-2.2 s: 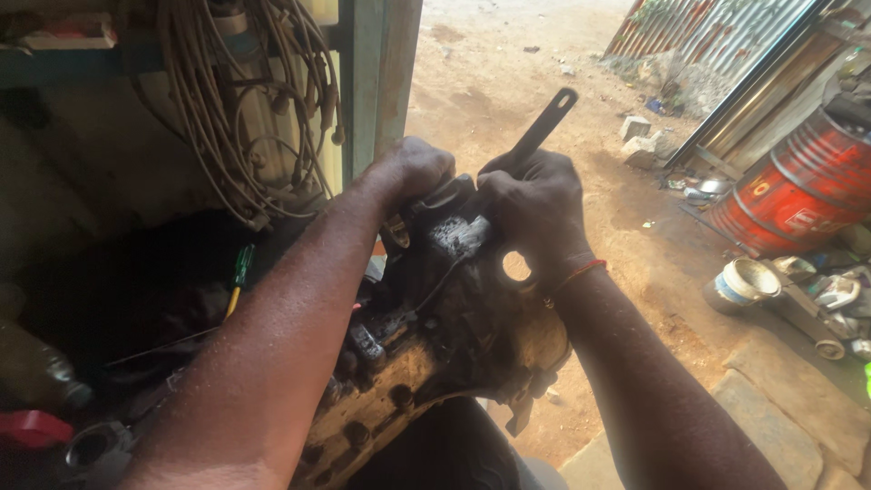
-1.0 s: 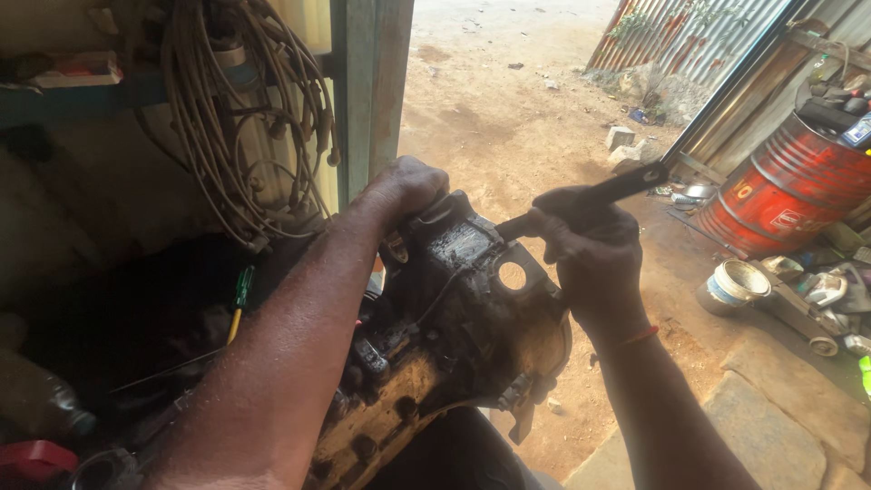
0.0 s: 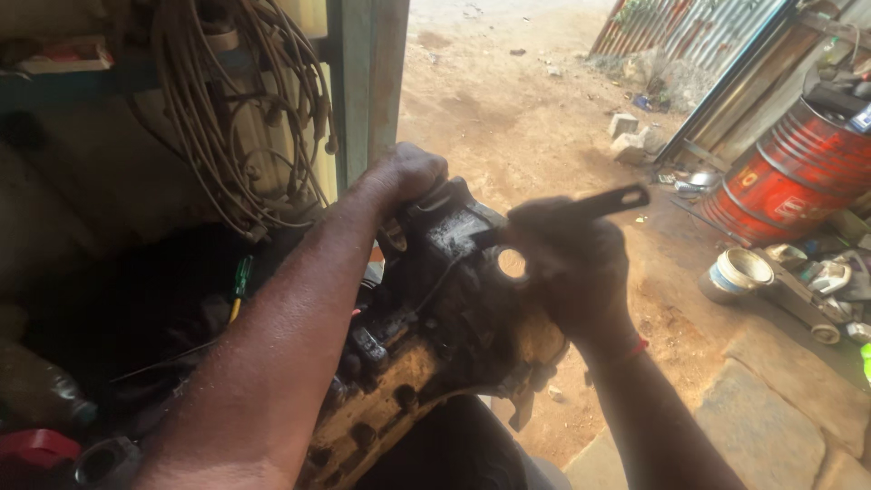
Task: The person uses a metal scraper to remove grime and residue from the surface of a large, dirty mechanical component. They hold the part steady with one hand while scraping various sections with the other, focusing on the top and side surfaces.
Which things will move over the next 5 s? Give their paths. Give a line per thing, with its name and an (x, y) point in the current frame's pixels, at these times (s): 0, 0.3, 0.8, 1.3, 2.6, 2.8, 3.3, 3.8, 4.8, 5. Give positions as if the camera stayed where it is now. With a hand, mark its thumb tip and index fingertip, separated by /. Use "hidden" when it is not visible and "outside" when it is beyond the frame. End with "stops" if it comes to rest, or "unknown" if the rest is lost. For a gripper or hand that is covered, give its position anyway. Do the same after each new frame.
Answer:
flat metal scraper blade: (558, 218) (597, 230) (564, 372) (553, 338) (581, 298) (531, 314) (580, 243) (586, 240) (549, 253) (552, 250)
right hand: (511, 231)/(515, 222) (528, 238)/(536, 230) (525, 359)/(527, 345) (505, 337)/(506, 324) (528, 294)/(520, 287) (486, 295)/(480, 293) (526, 236)/(530, 225) (531, 228)/(527, 221) (509, 242)/(498, 235) (513, 241)/(508, 234)

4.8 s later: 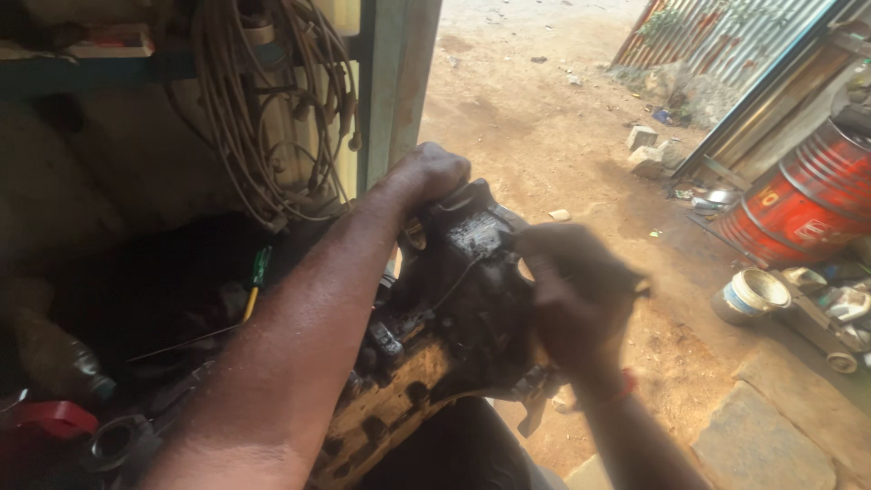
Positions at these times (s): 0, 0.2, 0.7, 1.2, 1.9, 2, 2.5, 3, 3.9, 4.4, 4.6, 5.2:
flat metal scraper blade: (574, 259) (577, 256) (572, 273) (562, 298) (575, 279) (602, 254) (648, 228) (600, 223) (663, 298) (606, 316) (659, 340) (638, 410)
right hand: (533, 245)/(523, 237) (538, 244)/(534, 237) (530, 256)/(524, 246) (527, 275)/(522, 265) (544, 255)/(537, 246) (553, 243)/(546, 234) (600, 225)/(601, 221) (557, 229)/(552, 226) (615, 291)/(624, 283) (560, 309)/(562, 302) (611, 322)/(611, 312) (604, 467)/(628, 365)

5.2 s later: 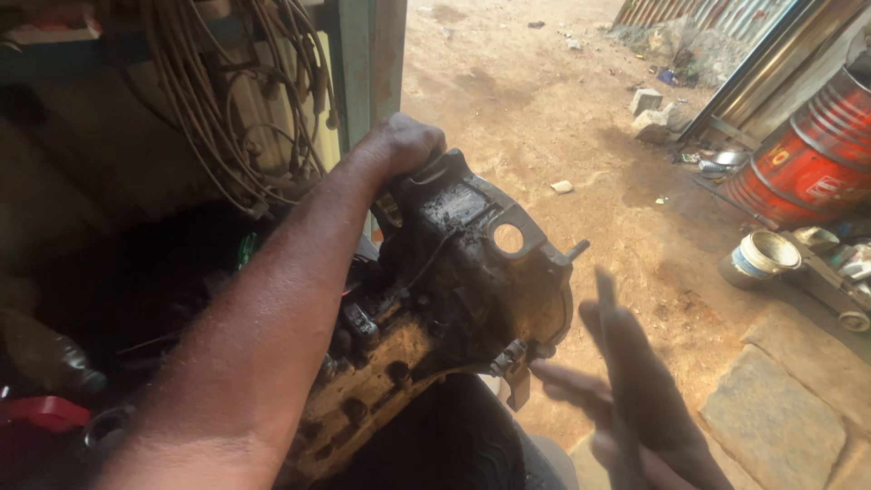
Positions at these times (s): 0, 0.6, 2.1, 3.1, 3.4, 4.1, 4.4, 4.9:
flat metal scraper blade: (619, 381) (587, 377) (537, 293) (550, 256) (546, 250) (550, 241) (537, 260) (554, 214)
left hand: (437, 146)/(433, 154) (438, 142)/(431, 149) (435, 141)/(430, 151) (440, 146)/(435, 149) (441, 143)/(435, 148) (447, 143)/(444, 154) stops
right hand: (584, 441)/(608, 336) (571, 424)/(580, 361) (513, 295)/(493, 258) (543, 254)/(510, 237) (528, 259)/(508, 243) (515, 226)/(501, 236) (508, 243)/(489, 247) (500, 217)/(488, 206)

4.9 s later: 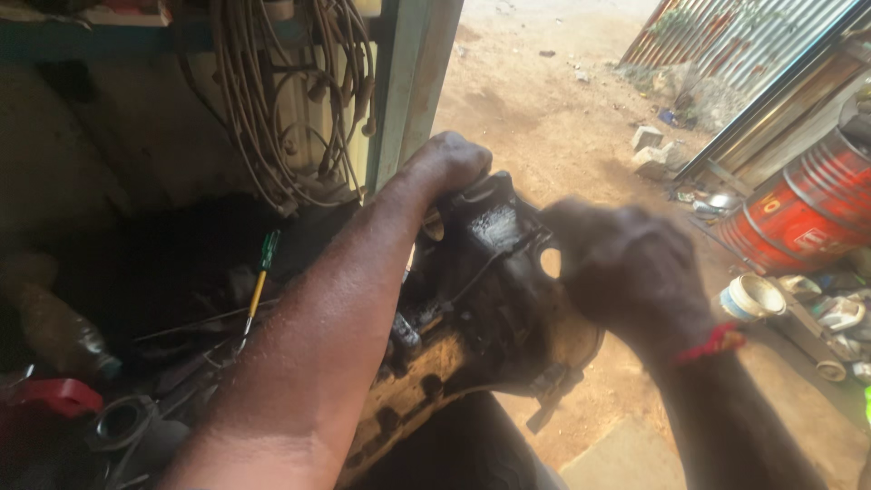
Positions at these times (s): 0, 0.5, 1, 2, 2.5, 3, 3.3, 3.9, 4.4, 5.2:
flat metal scraper blade: (599, 245) (583, 237) (575, 229) (627, 265) (591, 283) (616, 264) (610, 267) (645, 219) (608, 178) (554, 167)
right hand: (546, 242)/(532, 230) (542, 224)/(524, 224) (527, 245)/(530, 231) (606, 255)/(591, 244) (576, 265)/(556, 256) (589, 263)/(564, 246) (581, 262)/(563, 255) (630, 244)/(633, 203) (598, 173)/(610, 159) (542, 164)/(544, 162)

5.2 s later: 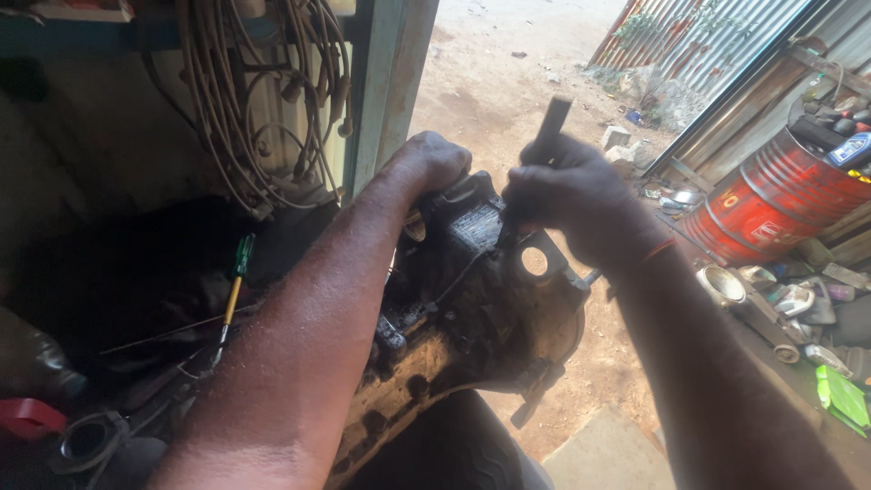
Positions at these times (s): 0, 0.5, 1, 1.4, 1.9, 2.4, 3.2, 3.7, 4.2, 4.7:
flat metal scraper blade: (535, 170) (542, 168) (571, 172) (578, 212) (584, 223) (583, 223) (591, 219) (586, 217) (593, 213) (577, 216)
right hand: (523, 167)/(524, 165) (522, 167)/(525, 159) (544, 169)/(546, 162) (596, 184)/(599, 184) (585, 204)/(594, 203) (605, 206)/(613, 208) (589, 203)/(589, 199) (584, 203)/(589, 200) (585, 200)/(596, 198) (570, 206)/(580, 205)

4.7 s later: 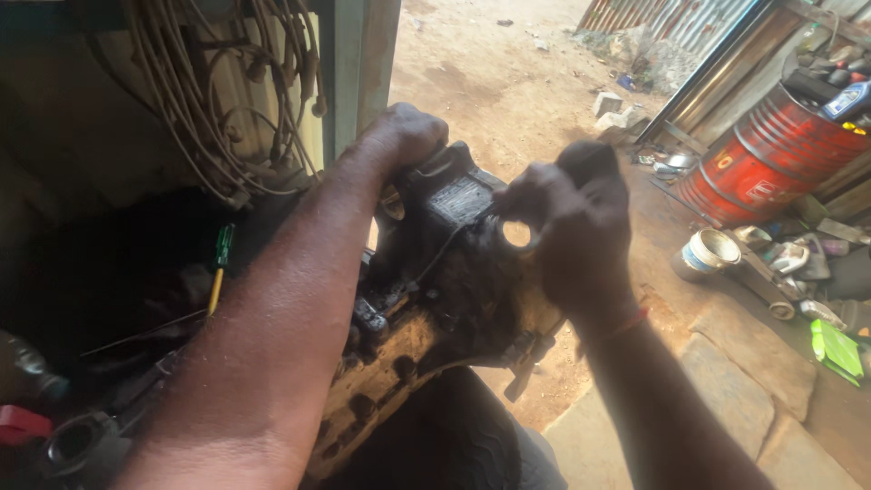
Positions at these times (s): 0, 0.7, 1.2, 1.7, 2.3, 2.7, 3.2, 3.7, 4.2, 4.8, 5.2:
flat metal scraper blade: (561, 177) (573, 170) (574, 166) (549, 210) (604, 234) (634, 306) (630, 331) (587, 171) (566, 157) (598, 214) (591, 210)
right hand: (553, 166)/(563, 165) (546, 160)/(556, 156) (543, 164)/(556, 160) (521, 202)/(534, 193) (537, 234)/(544, 235) (580, 291)/(601, 290) (579, 311)/(575, 309) (556, 159)/(561, 165) (537, 164)/(537, 174) (557, 212)/(571, 206) (544, 209)/(556, 201)

